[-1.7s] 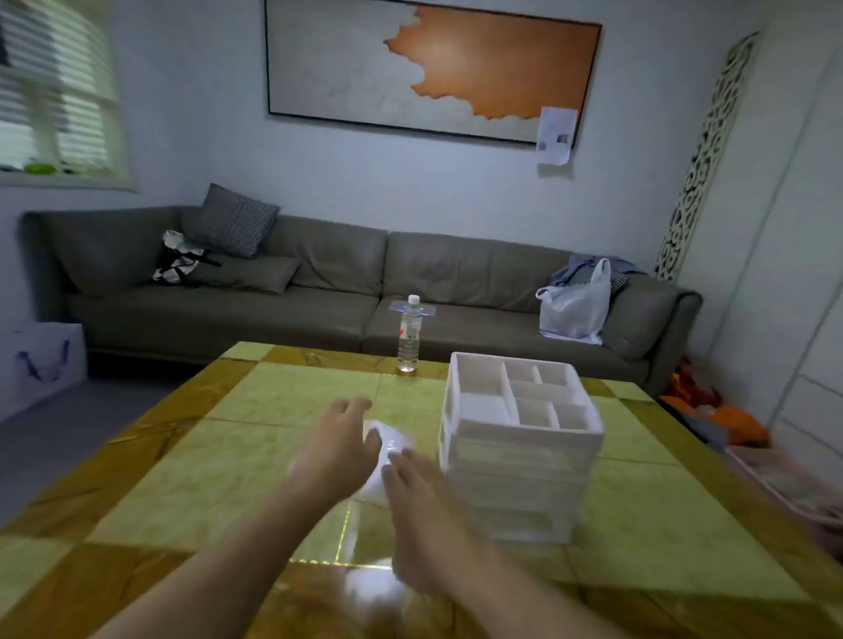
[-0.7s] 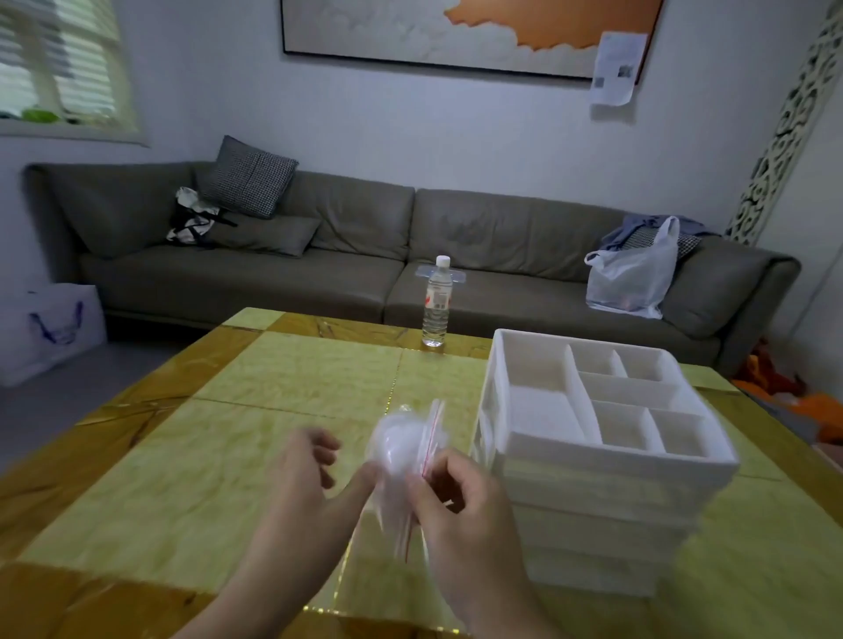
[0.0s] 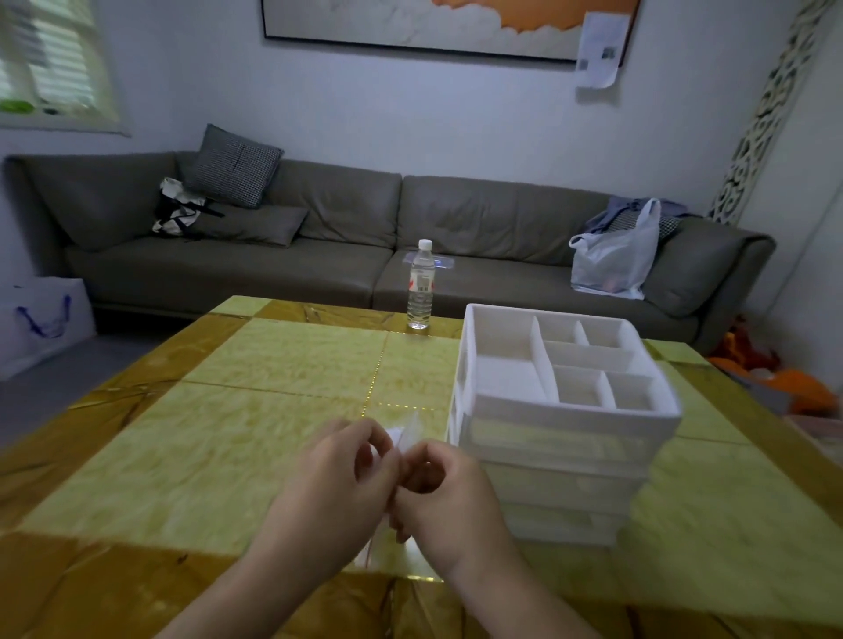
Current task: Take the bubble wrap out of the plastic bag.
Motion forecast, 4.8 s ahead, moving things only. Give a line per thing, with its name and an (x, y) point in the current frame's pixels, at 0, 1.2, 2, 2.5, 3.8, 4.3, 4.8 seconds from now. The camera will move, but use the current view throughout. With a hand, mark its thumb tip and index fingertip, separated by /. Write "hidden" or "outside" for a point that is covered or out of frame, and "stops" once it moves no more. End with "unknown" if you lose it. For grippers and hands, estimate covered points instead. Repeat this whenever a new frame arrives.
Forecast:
clear zip bag with red seal: (396, 455) (369, 462) (380, 496) (292, 439) (296, 426) stops
bunch of thin translucent plastic wrap: hidden (355, 465) (400, 494) (422, 472) (399, 466) (462, 520) (462, 520)
white drawer organizer: (556, 422) (556, 422) (556, 422) (556, 422) (560, 396) (572, 389) (586, 389)
clear plastic drawer: (562, 439) (562, 439) (562, 439) (562, 439) (552, 400) (579, 404) (604, 408)
left hand: (397, 457)/(388, 471) (371, 497)/(372, 435) (350, 515)/(394, 449) (297, 476)/(325, 410) (402, 527)/(389, 442) (483, 519)/(437, 420) (555, 361)/(550, 365)
right hand: (375, 489)/(396, 490) (426, 450)/(427, 448) (389, 520)/(404, 476) (456, 497)/(442, 482) (567, 422)/(589, 377) (595, 412)/(590, 417) (599, 398)/(579, 417)

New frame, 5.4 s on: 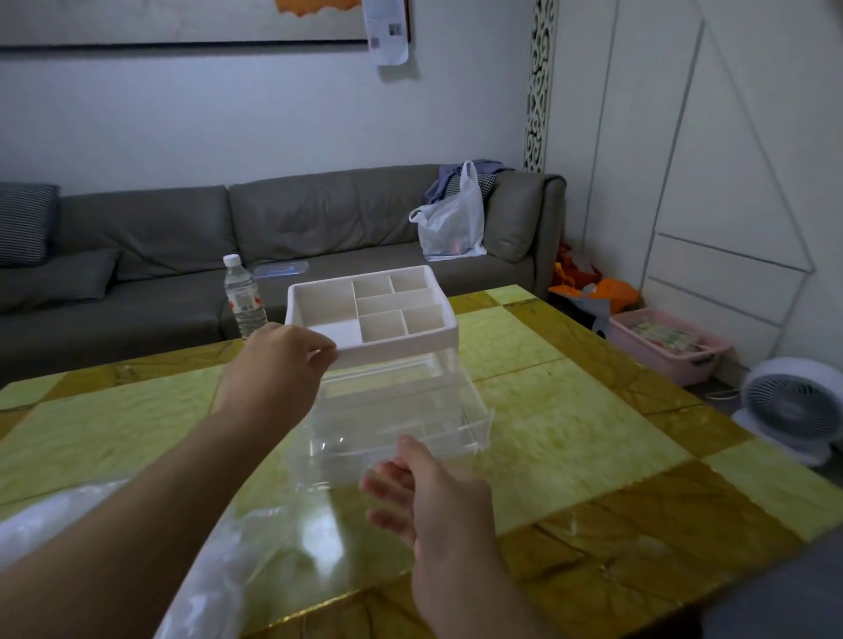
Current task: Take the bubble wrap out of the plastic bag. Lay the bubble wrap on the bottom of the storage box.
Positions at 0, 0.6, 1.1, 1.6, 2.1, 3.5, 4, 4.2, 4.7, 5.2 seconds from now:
white drawer organizer: (375, 362) (374, 363) (378, 364) (374, 366) (355, 357) (348, 353) stops
clear plastic drawer: (398, 422) (384, 418) (378, 423) (374, 436) (384, 508) (318, 542) stops
thin clear plastic glove: hidden hidden hidden hidden hidden (217, 503) (276, 499) (275, 508) (238, 528) (226, 486)
left hand: (333, 344)/(336, 345) (308, 358)/(312, 347) (308, 359)/(308, 352) (305, 354)/(303, 352) (281, 363)/(274, 327) (187, 495)/(194, 467) (221, 506)/(220, 488) (228, 531)/(227, 505) (228, 526)/(253, 531) (167, 484)/(182, 491)
right hand: (390, 442)/(383, 461) (396, 416)/(383, 443) (393, 422)/(384, 446) (382, 451)/(374, 471) (399, 532)/(389, 556) (250, 508)/(249, 520) (311, 471)/(312, 470) (316, 438)/(314, 458) (274, 434)/(268, 455) (281, 485)/(289, 480)

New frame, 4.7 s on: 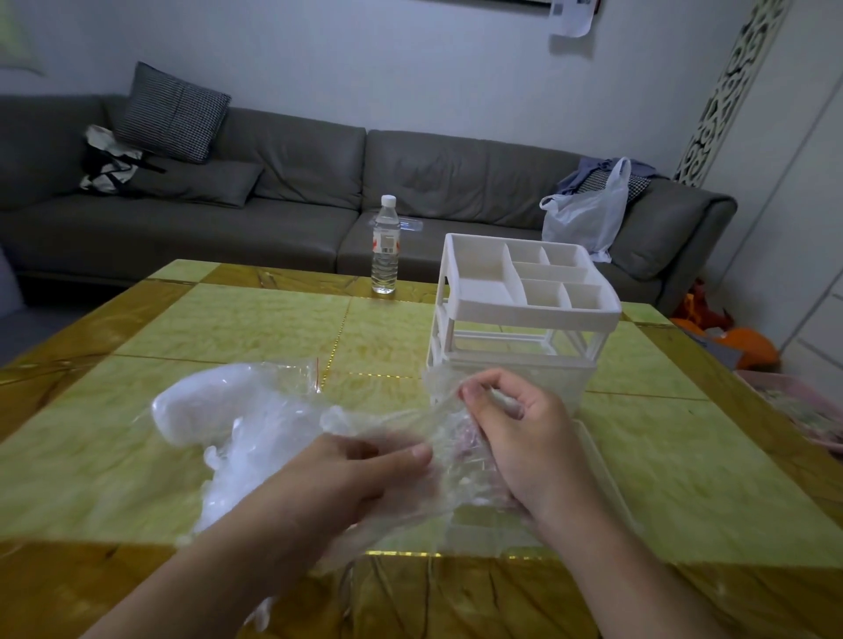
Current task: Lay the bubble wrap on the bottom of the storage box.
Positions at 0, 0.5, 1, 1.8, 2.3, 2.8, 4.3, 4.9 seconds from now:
thin clear plastic glove: (428, 461) (415, 416) (425, 445) (418, 490) (426, 489) (467, 459) (507, 498) (485, 495)
left hand: (434, 457)/(438, 469) (369, 396)/(380, 407) (387, 413)/(398, 421) (350, 412)/(351, 420) (368, 418)/(379, 422) (403, 435)/(407, 451) (486, 529)/(497, 489) (463, 508)/(457, 490)
right hand: (470, 383)/(462, 401) (462, 434)/(466, 431) (467, 402)/(465, 417) (475, 423)/(482, 430) (473, 428)/(470, 443) (544, 409)/(531, 422) (556, 500)/(541, 498) (527, 451)/(536, 465)

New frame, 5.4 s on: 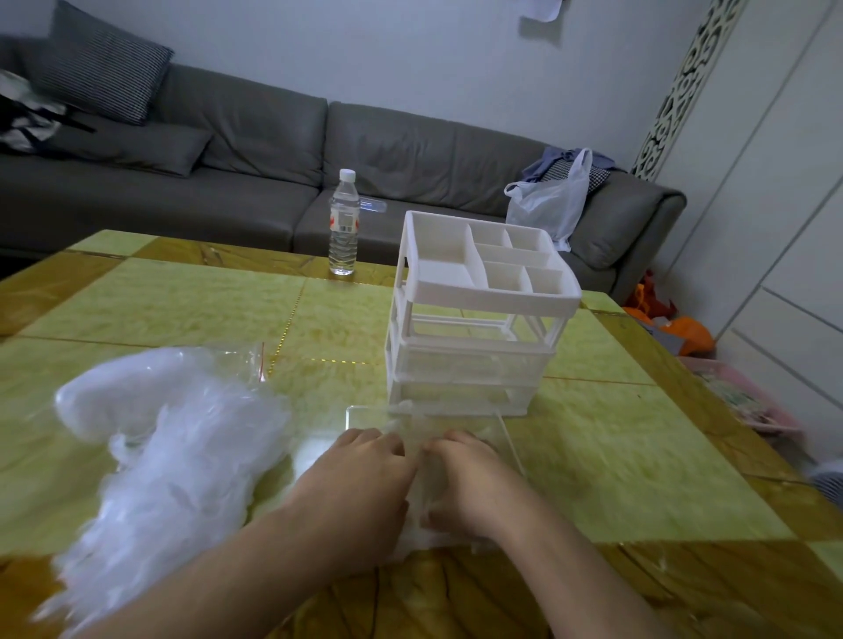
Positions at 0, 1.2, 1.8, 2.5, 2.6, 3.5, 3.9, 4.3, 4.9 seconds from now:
bunch of thin translucent plastic wrap: (178, 481) (178, 481) (178, 481) (170, 480) (177, 479) (97, 511) (161, 539) (216, 522) (316, 524)
thin clear plastic glove: (419, 481) (426, 495) (417, 494) (378, 500) (377, 499) (372, 501) (376, 500) (381, 516) (381, 516)
left hand: (405, 491)/(413, 469) (376, 475)/(404, 465) (372, 442)/(390, 450) (143, 448)/(172, 407) (152, 437)/(183, 394) (334, 490)/(279, 482) (228, 444)/(218, 453) (274, 406)/(269, 414) (314, 410)/(308, 439)
right hand: (420, 516)/(421, 451) (443, 488)/(447, 441) (477, 479)/(472, 487) (436, 450)/(432, 470) (434, 449)/(430, 466) (418, 454)/(412, 469) (423, 450)/(413, 467) (412, 440)/(398, 437) (375, 413)/(369, 410)

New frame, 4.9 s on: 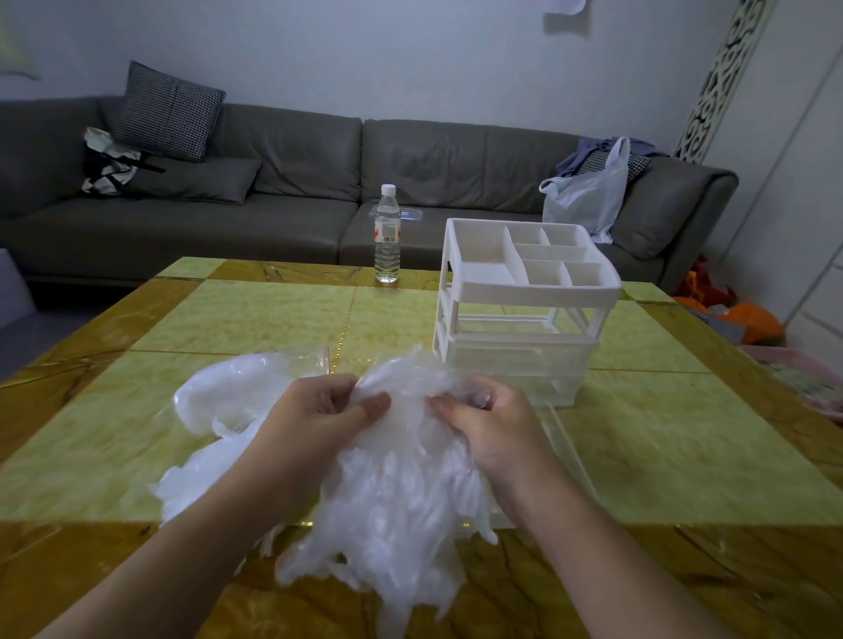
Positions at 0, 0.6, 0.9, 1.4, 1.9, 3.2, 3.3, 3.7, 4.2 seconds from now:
bunch of thin translucent plastic wrap: (393, 487) (392, 473) (342, 462) (347, 506) (340, 511) stops
thin clear plastic glove: hidden hidden hidden (407, 393) (411, 398) (465, 408) (462, 413) (502, 400) (497, 425)
left hand: (381, 397)/(378, 421) (302, 368)/(317, 375) (299, 337)/(307, 344) (373, 381)/(383, 408) (389, 389)/(388, 402) (381, 345)/(404, 373) (444, 411)/(431, 411) (443, 412)/(440, 426) (423, 386)/(395, 374)
right hand: (432, 400)/(426, 398) (459, 383)/(446, 395) (410, 391)/(414, 418) (393, 391)/(405, 400) (427, 393)/(432, 421) (489, 366)/(490, 372) (489, 367)/(490, 378) (539, 358)/(539, 381) (555, 387)/(556, 403)

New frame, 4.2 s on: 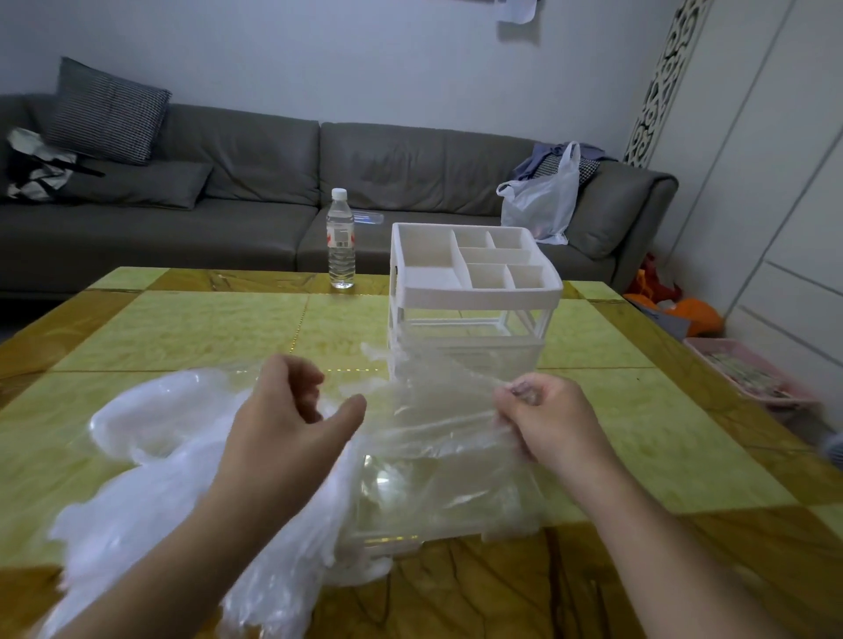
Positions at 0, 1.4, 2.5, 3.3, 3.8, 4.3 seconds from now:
bunch of thin translucent plastic wrap: (211, 507) (211, 507) (274, 430) (286, 434) (295, 436) (362, 463)
thin clear plastic glove: (435, 435) (385, 476) (357, 478) (357, 478) (357, 478) hidden
left hand: (359, 399)/(329, 387) (353, 454)/(319, 444) (212, 336)/(223, 358) unknown
right hand: (501, 391)/(501, 407) (433, 455)/(445, 428) (285, 538)/(279, 494) unknown

